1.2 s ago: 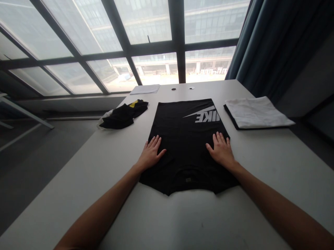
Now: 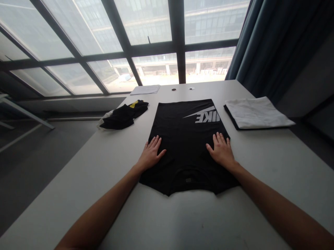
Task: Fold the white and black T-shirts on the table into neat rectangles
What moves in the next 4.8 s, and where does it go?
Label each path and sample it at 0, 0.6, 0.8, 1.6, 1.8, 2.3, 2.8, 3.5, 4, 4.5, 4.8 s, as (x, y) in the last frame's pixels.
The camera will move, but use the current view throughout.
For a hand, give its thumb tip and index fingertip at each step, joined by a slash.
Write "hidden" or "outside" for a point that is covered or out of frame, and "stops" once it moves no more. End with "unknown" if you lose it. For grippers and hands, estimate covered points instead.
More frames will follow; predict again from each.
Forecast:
left hand: (165, 150)/(162, 138) (165, 150)/(162, 138) (169, 152)/(166, 138) (165, 148)/(164, 138) (166, 150)/(162, 139) (171, 153)/(167, 141) (165, 148)/(159, 139) (171, 153)/(165, 140) (170, 153)/(165, 140) unknown

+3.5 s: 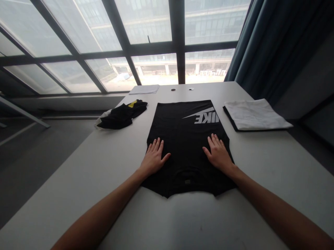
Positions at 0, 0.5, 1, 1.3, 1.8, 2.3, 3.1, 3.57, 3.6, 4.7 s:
right hand: (204, 147)/(209, 137) (211, 142)/(218, 133) (207, 146)/(212, 136) (207, 145)/(211, 136) (213, 156)/(207, 155) (233, 188)/(227, 183) (237, 188)/(232, 189) (236, 169)/(234, 170) (234, 164)/(233, 166) (225, 157)/(223, 154)

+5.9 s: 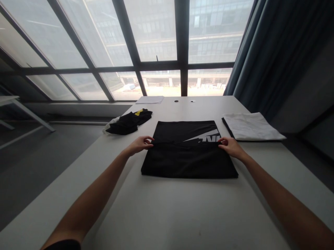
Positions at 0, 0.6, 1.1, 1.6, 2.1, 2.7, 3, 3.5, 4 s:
left hand: (154, 146)/(154, 142) (152, 142)/(150, 140) (146, 170)/(146, 163) (146, 174)/(147, 167) (169, 165)/(172, 157) (170, 167)/(173, 156) (170, 167)/(173, 156) (182, 157)/(182, 148) (174, 154)/(174, 145)
right hand: (219, 146)/(218, 143) (217, 143)/(217, 139) (230, 164)/(231, 162) (230, 168)/(229, 163) (234, 169)/(233, 164) (237, 171)/(234, 164) (237, 170)/(234, 166) (199, 154)/(199, 145) (204, 152)/(209, 143)

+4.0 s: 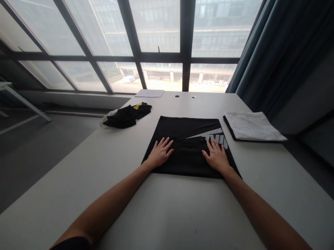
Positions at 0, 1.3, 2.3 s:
left hand: (173, 150)/(173, 141) (179, 156)/(180, 144) unknown
right hand: (204, 150)/(208, 141) (201, 152)/(205, 142) (199, 155)/(200, 145)

